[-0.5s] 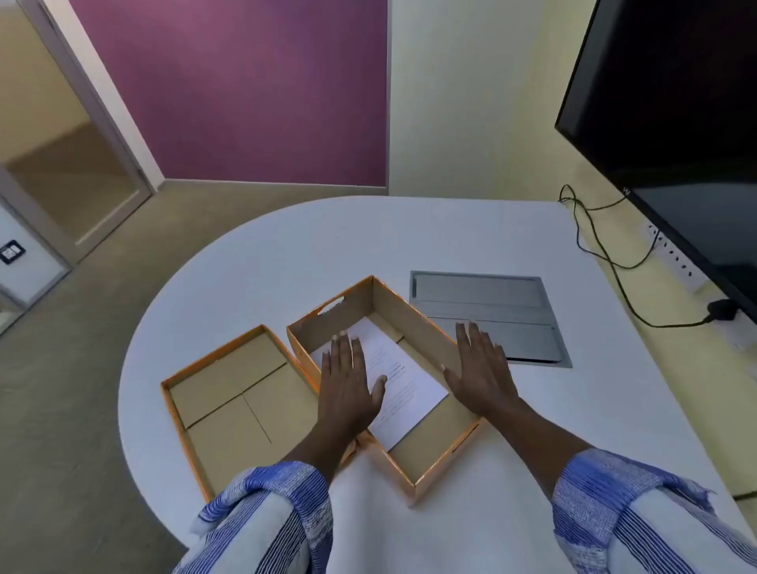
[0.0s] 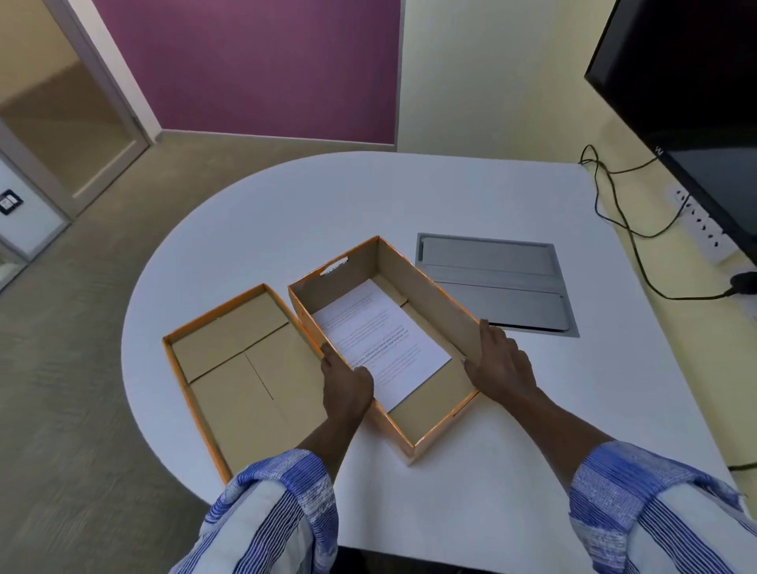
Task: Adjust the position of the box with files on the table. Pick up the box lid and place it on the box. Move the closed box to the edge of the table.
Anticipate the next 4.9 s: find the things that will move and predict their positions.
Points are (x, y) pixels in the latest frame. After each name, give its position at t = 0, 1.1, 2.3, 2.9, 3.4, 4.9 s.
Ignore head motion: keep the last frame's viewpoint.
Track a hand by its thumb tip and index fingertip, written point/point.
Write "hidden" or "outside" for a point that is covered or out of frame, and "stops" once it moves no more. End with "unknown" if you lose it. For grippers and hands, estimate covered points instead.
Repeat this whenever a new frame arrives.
orange cardboard box with papers: (390, 343) (439, 398) (443, 404) stops
orange box lid: (254, 376) (254, 376) (245, 368) (256, 289) (302, 305) (453, 405)
left hand: (360, 368)/(324, 346) (375, 370)/(359, 349) (208, 395)/(207, 401) (229, 284)/(262, 297) (282, 327)/(303, 338) (379, 421)/(354, 441)
right hand: (466, 359)/(486, 322) (494, 369)/(519, 352) (303, 383)/(330, 362) (265, 292)/(278, 303) (333, 266)/(329, 268) (503, 435)/(520, 413)

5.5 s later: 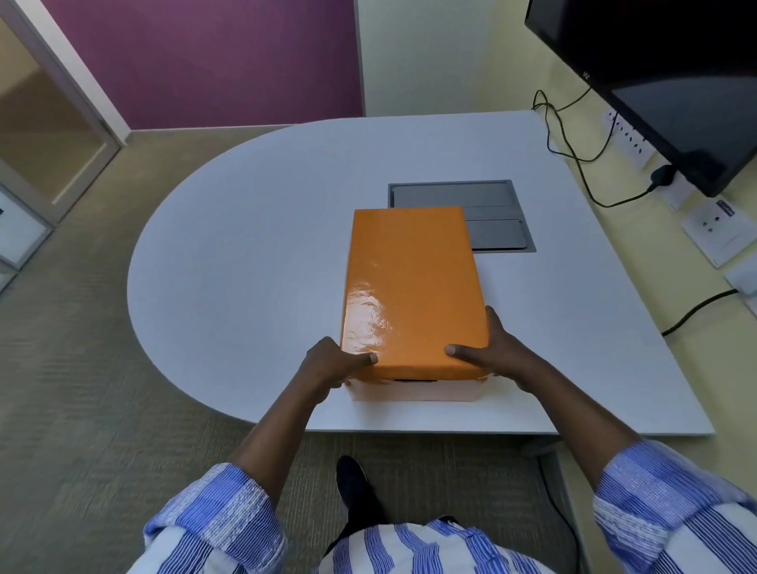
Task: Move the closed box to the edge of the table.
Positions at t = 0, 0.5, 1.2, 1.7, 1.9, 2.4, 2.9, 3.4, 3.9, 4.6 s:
orange cardboard box with papers: (415, 320) (415, 320) (416, 314) (419, 316) (416, 316) (417, 307) (530, 307) (587, 302) (637, 298) (636, 288)
orange box lid: (414, 291) (415, 290) (412, 288) (412, 288) (409, 288) (414, 283) (537, 289) (603, 288) (653, 287) (647, 282)
left hand: (376, 355)/(349, 359) (381, 364)/(353, 360) (364, 234)/(349, 257) (366, 230)/(362, 258) (358, 238)/(361, 258) (357, 255)/(386, 267) (465, 256)/(493, 270) (516, 263)/(536, 277) (564, 260)/(574, 275) (485, 294)/(462, 294)
right hand: (447, 346)/(477, 306) (444, 367)/(478, 313) (442, 235)/(472, 251) (439, 227)/(450, 262) (443, 232)/(450, 265) (459, 255)/(461, 284) (580, 259)/(576, 287) (588, 271)/(612, 253) (592, 296)/(611, 269) (499, 289)/(515, 260)

